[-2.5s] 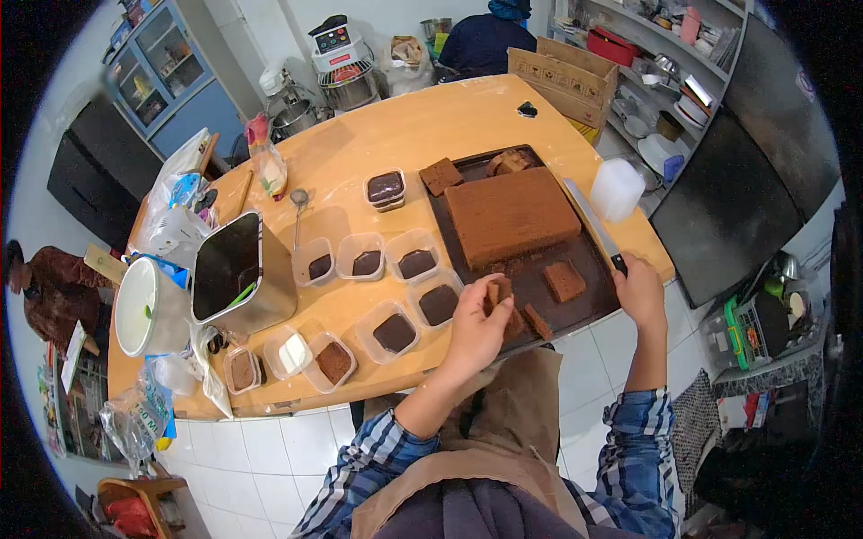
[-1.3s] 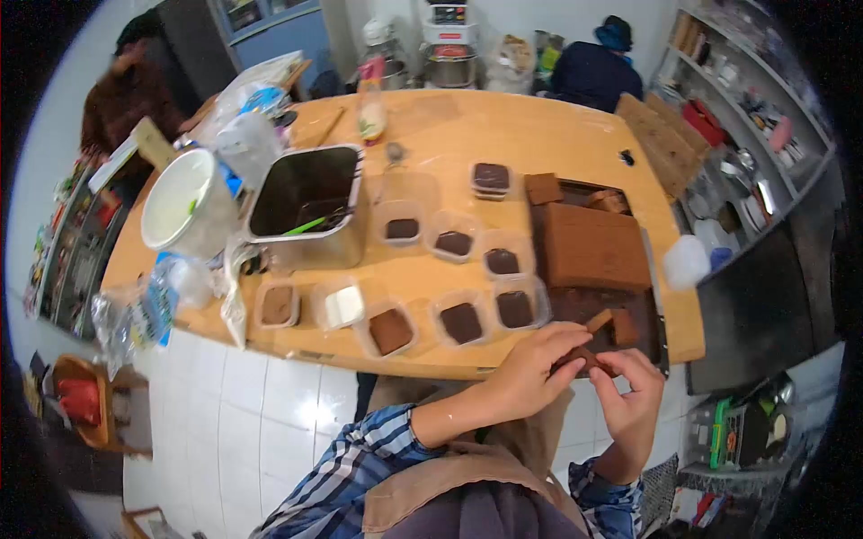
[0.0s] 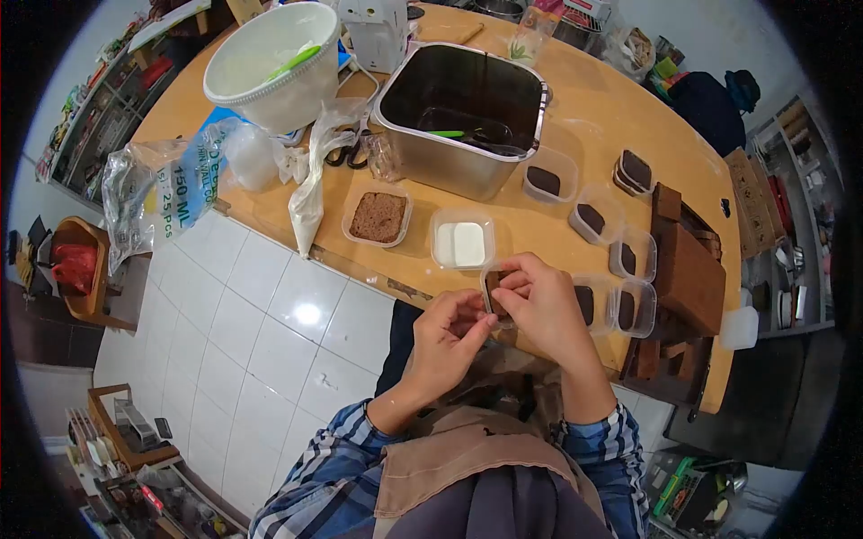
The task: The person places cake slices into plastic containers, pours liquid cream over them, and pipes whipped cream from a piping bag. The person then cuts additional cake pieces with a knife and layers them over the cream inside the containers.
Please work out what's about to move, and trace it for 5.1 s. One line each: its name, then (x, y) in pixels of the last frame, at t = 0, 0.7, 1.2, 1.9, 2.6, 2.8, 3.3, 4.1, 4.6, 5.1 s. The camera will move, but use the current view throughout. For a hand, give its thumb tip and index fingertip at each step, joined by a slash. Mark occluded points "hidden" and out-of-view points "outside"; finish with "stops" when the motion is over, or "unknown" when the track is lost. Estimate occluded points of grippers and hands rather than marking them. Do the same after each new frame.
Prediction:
small chocolate cake slice: (495, 283) (495, 284) (495, 281) (504, 279) (508, 279) (512, 279) (511, 279) (498, 287) (511, 335) (536, 329)
clear plastic container with chocolate cake: (502, 294) (500, 294) (496, 295) (502, 293) (505, 291) (507, 291) (508, 290) (511, 298) (505, 357) (532, 350)
left hand: (491, 320)/(482, 295) (492, 318)/(483, 293) (500, 322)/(488, 284) (506, 340)/(496, 295) (512, 337)/(498, 286) (510, 345)/(505, 281) (498, 341)/(507, 304) (487, 355)/(478, 279) (461, 292)/(534, 317) (526, 340)/(533, 311)
right hand: (500, 295)/(504, 269) (503, 293)/(498, 269) (507, 283)/(500, 268) (515, 287)/(513, 268) (521, 283)/(518, 268) (528, 286)/(523, 273) (523, 326)/(521, 318) (504, 349)/(508, 335) (546, 357)/(548, 341) (549, 339)/(563, 331)

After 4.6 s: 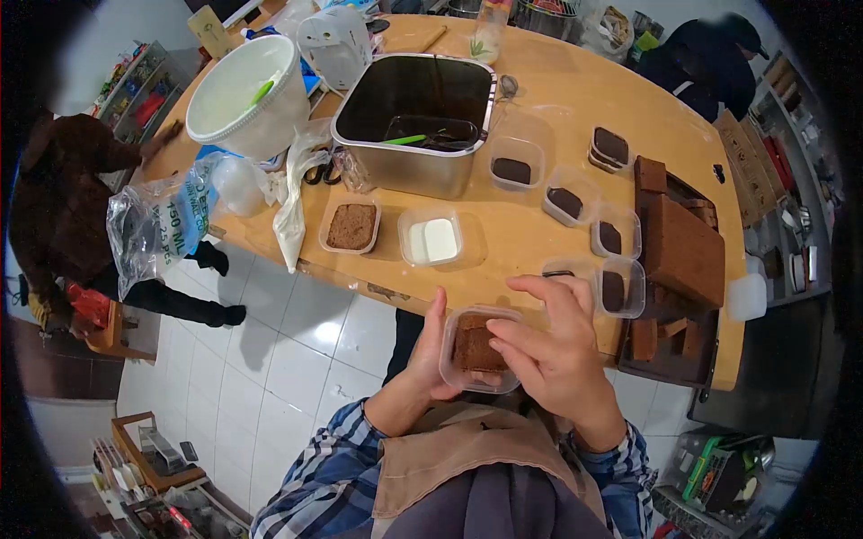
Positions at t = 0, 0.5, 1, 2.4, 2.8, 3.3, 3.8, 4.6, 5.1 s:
small chocolate cake slice: (475, 325) (502, 317) (521, 325) (520, 344) (519, 341) (515, 344) (522, 333) (517, 319) (518, 325)
clear plastic container with chocolate cake: (481, 349) (504, 340) (517, 348) (523, 360) (523, 358) (520, 360) (522, 354) (513, 342) (518, 350)
left hand: (429, 288)/(504, 306) (492, 329)/(503, 300) (499, 329)/(503, 302) (506, 341)/(512, 316) (504, 341)/(511, 315) (502, 340)/(509, 312) (502, 342)/(508, 315) (478, 304)/(527, 311) (492, 314)/(523, 313)
right hand: (506, 344)/(505, 327) (515, 326)/(526, 317) (513, 329)/(531, 306) (526, 330)/(538, 323) (528, 335)/(537, 324) (526, 330)/(536, 323) (545, 335)/(550, 321) (558, 373)/(553, 338) (538, 376)/(542, 341)

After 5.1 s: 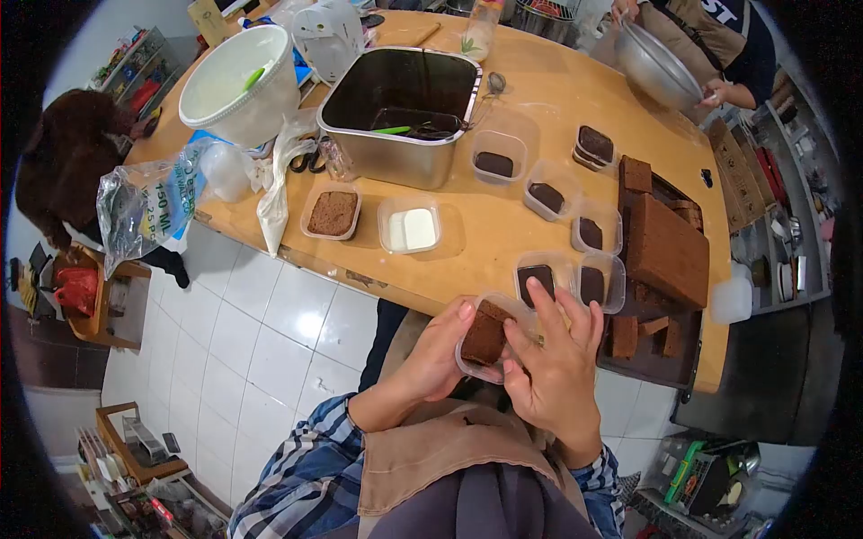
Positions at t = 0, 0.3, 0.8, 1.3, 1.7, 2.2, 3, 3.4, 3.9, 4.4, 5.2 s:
small chocolate cake slice: (492, 313) (495, 310) (492, 314) (491, 318) (490, 328) (499, 317) (499, 318) (494, 321) (480, 322) (485, 319) (444, 280)
clear plastic container with chocolate cake: (492, 338) (492, 335) (491, 339) (491, 344) (492, 353) (490, 343) (490, 346) (483, 350) (481, 352) (480, 350) (444, 305)
left hand: (466, 301)/(498, 302) (467, 302)/(497, 301) (461, 302)/(498, 301) (459, 304)/(501, 309) (469, 307)/(507, 317) (456, 301)/(501, 308) (450, 303)/(498, 303) (426, 296)/(501, 311) (431, 296)/(503, 311) (422, 299)/(493, 310) (400, 292)/(456, 272)
right hand: (511, 365)/(516, 330) (517, 367)/(526, 331) (507, 367)/(514, 325) (509, 365)/(506, 325) (502, 365)/(501, 321) (545, 376)/(537, 333) (520, 381)/(528, 348) (498, 408)/(502, 370) (482, 420)/(484, 374) (484, 412)/(486, 353) (641, 331)/(653, 315)

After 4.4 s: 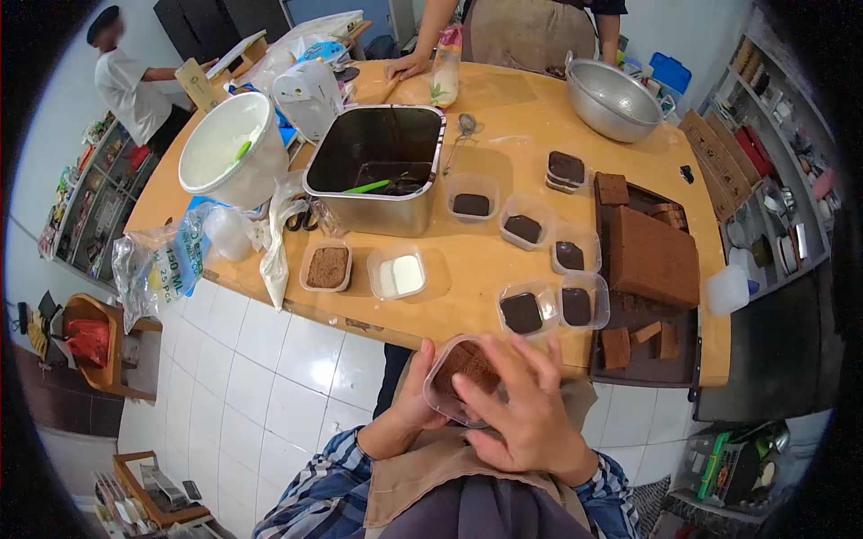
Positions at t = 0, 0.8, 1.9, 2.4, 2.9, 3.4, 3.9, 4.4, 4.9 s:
small chocolate cake slice: (469, 350) (426, 319) (360, 331) (417, 333) (481, 332) stops
clear plastic container with chocolate cake: (468, 379) (429, 342) (362, 349) (413, 353) (474, 355) stops
clear plastic container of liquid cream: (396, 274) (396, 274) (396, 275) (464, 266) (527, 290) stops
left hand: (410, 338)/(477, 341) (386, 333)/(439, 310) (320, 344)/(366, 318) (370, 333)/(424, 322) (433, 325)/(487, 321) (435, 324)/(487, 321) (434, 324)/(489, 322) stops
right hand: (471, 432)/(464, 380) (619, 342)/(629, 325) (423, 270)/(422, 276) (500, 276)/(498, 268) (567, 307)/(575, 288) (565, 319)/(576, 298) unknown

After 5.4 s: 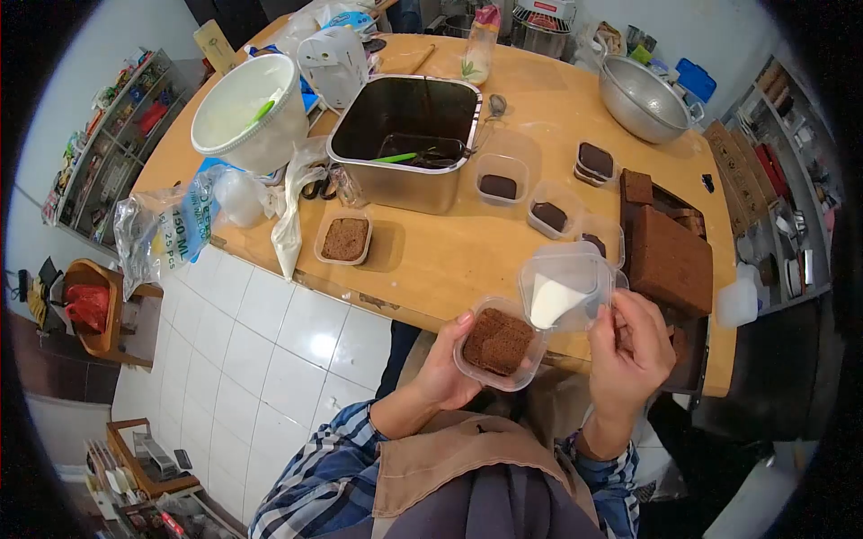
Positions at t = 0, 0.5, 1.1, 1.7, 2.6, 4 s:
small chocolate cake slice: (506, 321) (504, 320) (511, 337) (502, 332) (489, 323) hidden
clear plastic container with chocolate cake: (500, 344) (498, 343) (510, 361) (498, 368) (491, 351) (500, 368)
clear plastic container of liquid cream: (566, 286) (565, 288) (532, 285) (496, 310) (546, 307) (530, 300)
right hand: (602, 315)/(613, 294) (601, 316)/(612, 295) (578, 313)/(587, 291) (549, 334)/(560, 312) (588, 339)/(601, 317) (578, 330)/(591, 307)

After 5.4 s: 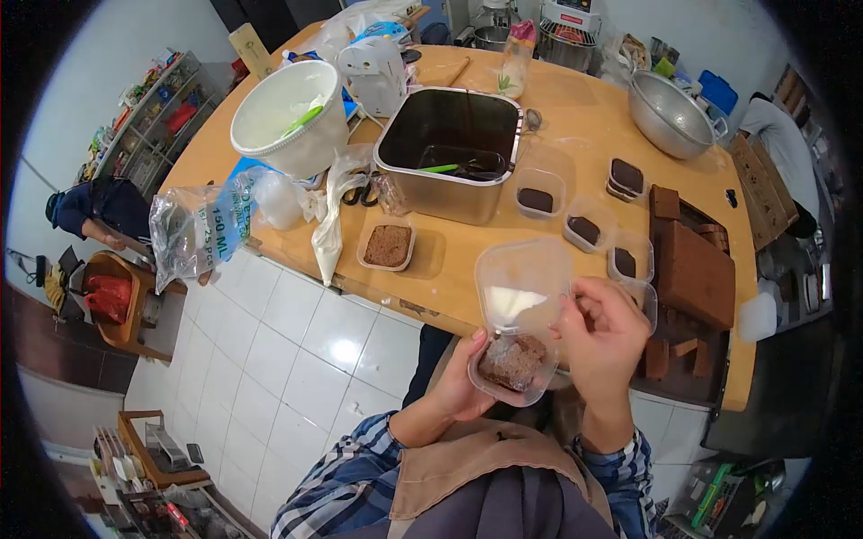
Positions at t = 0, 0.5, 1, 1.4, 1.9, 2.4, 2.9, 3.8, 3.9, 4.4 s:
small chocolate cake slice: hidden (421, 320) (420, 315) (411, 307) (443, 308) (430, 305) (294, 229) (279, 294) (309, 316) (503, 343)
clear plastic container with chocolate cake: (512, 365) (416, 337) (413, 333) (407, 323) (433, 323) (421, 321) (297, 239) (274, 321) (303, 348) (494, 369)
clear plastic container of liquid cream: (523, 284) (483, 266) (487, 257) stops
piping bag of whipped cream: (330, 224) (330, 224) (330, 224) (330, 224) (330, 224) (330, 224) (331, 212) (316, 217) (364, 235) (619, 312)
left hand: (475, 327)/(523, 326) (371, 317)/(427, 307) (367, 316)/(424, 303) (360, 312)/(419, 294) (387, 304)/(454, 297) (371, 305)/(436, 295) (259, 241)/(299, 222) (229, 310)/(290, 274) (248, 325)/(326, 295) (450, 328)/(511, 333)
right hand: (561, 306)/(568, 286) (512, 273)/(510, 267) (511, 269)/(517, 254) (541, 300)/(559, 264) (690, 339)/(704, 317) (681, 323)/(690, 304) (564, 339)/(573, 318) (480, 358)/(488, 320) (457, 358)/(463, 299) (635, 294)/(597, 327)

